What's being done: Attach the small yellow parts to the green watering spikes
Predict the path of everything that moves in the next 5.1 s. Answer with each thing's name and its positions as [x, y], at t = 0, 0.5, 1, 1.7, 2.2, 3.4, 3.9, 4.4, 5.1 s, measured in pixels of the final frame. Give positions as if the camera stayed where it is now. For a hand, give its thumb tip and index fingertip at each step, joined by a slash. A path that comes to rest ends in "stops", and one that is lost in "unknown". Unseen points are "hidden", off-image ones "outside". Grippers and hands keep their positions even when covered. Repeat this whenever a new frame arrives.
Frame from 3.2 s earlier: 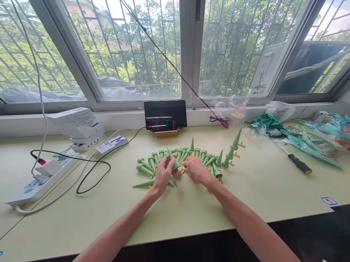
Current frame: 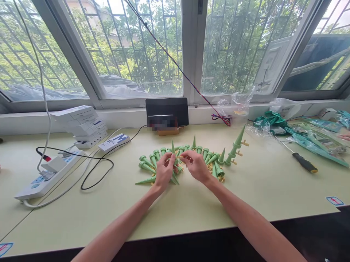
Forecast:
right hand: [182, 158]/[180, 159] [183, 157]/[182, 160] [183, 157]/[184, 164] [183, 157]/[183, 159] [183, 157]/[184, 162] [183, 157]/[183, 160] [184, 156]/[188, 165] [182, 157]/[182, 158] [184, 157]/[186, 163]

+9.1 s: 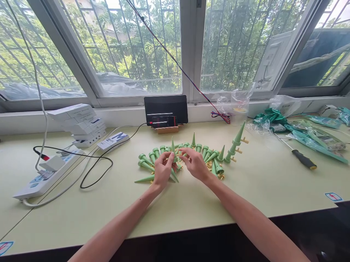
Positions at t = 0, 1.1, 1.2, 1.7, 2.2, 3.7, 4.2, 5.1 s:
green watering spike: [173, 149] [177, 150] [177, 150] [175, 149] [174, 150] [177, 156] [175, 150] [177, 151]
left hand: [175, 154]/[175, 157] [179, 158]/[177, 158] [179, 158]/[177, 157] [176, 154]/[176, 157] [176, 154]/[175, 158] [180, 160]/[182, 155] [179, 156]/[180, 151] [181, 158]/[182, 153]
right hand: [180, 156]/[177, 151] [181, 156]/[186, 165] [181, 155]/[186, 165] [180, 155]/[182, 163] [182, 155]/[181, 160] [184, 153]/[190, 162] [182, 153]/[182, 158] [184, 152]/[186, 161]

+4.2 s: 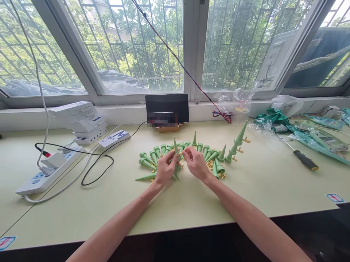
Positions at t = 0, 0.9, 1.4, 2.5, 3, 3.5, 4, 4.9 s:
green watering spike: [176, 148] [179, 150] [179, 153] [179, 149] [180, 149] [180, 150] [180, 151] [171, 144]
left hand: [180, 155]/[181, 150] [182, 157]/[183, 151] [181, 158]/[184, 152] [178, 153]/[181, 159] [180, 156]/[182, 152] [180, 156]/[183, 152] [180, 155]/[182, 151] [174, 150]/[174, 150]
right hand: [183, 151]/[184, 156] [185, 151]/[188, 160] [184, 151]/[188, 163] [182, 154]/[183, 161] [183, 154]/[186, 161] [182, 154]/[185, 161] [183, 154]/[186, 162] [186, 149]/[185, 154]

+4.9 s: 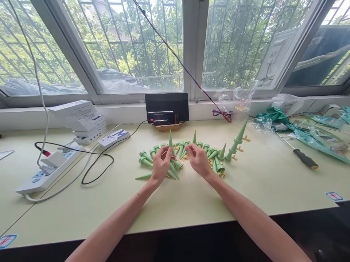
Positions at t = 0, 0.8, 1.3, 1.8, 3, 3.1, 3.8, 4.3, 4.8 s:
green watering spike: [170, 143] [173, 145] [179, 150] [180, 163] [185, 170] stops
left hand: [173, 149]/[174, 149] [176, 151]/[175, 152] [179, 153]/[176, 153] [184, 161]/[181, 165] [180, 155]/[179, 161] [180, 155]/[179, 161] [182, 157]/[181, 161] [181, 154]/[179, 160] [180, 153]/[180, 160]
right hand: [186, 148]/[185, 153] [183, 165]/[182, 164] [185, 164]/[184, 165] [189, 160]/[188, 164] [189, 158]/[189, 161] [187, 156]/[188, 158] [181, 154]/[186, 158] [181, 155]/[182, 156] [183, 152]/[185, 158]

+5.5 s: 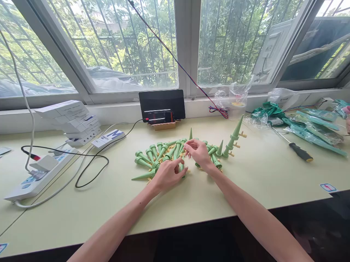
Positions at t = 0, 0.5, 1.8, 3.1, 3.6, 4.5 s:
green watering spike: [182, 169] [186, 170] [176, 148] [171, 148] [169, 149] [168, 150]
small yellow valve part: [188, 172] [189, 176] [180, 155] [176, 152] stops
small yellow part: [184, 148] [185, 146] [185, 145] [179, 150] stops
left hand: [186, 169]/[185, 168] [188, 173]/[187, 166] [178, 152]/[178, 153] [176, 152]/[176, 153] [178, 153]/[177, 155] [176, 152]/[175, 156]
right hand: [184, 144]/[185, 146] [185, 144]/[184, 146] [186, 145]/[184, 148] [179, 152]/[177, 152] stops

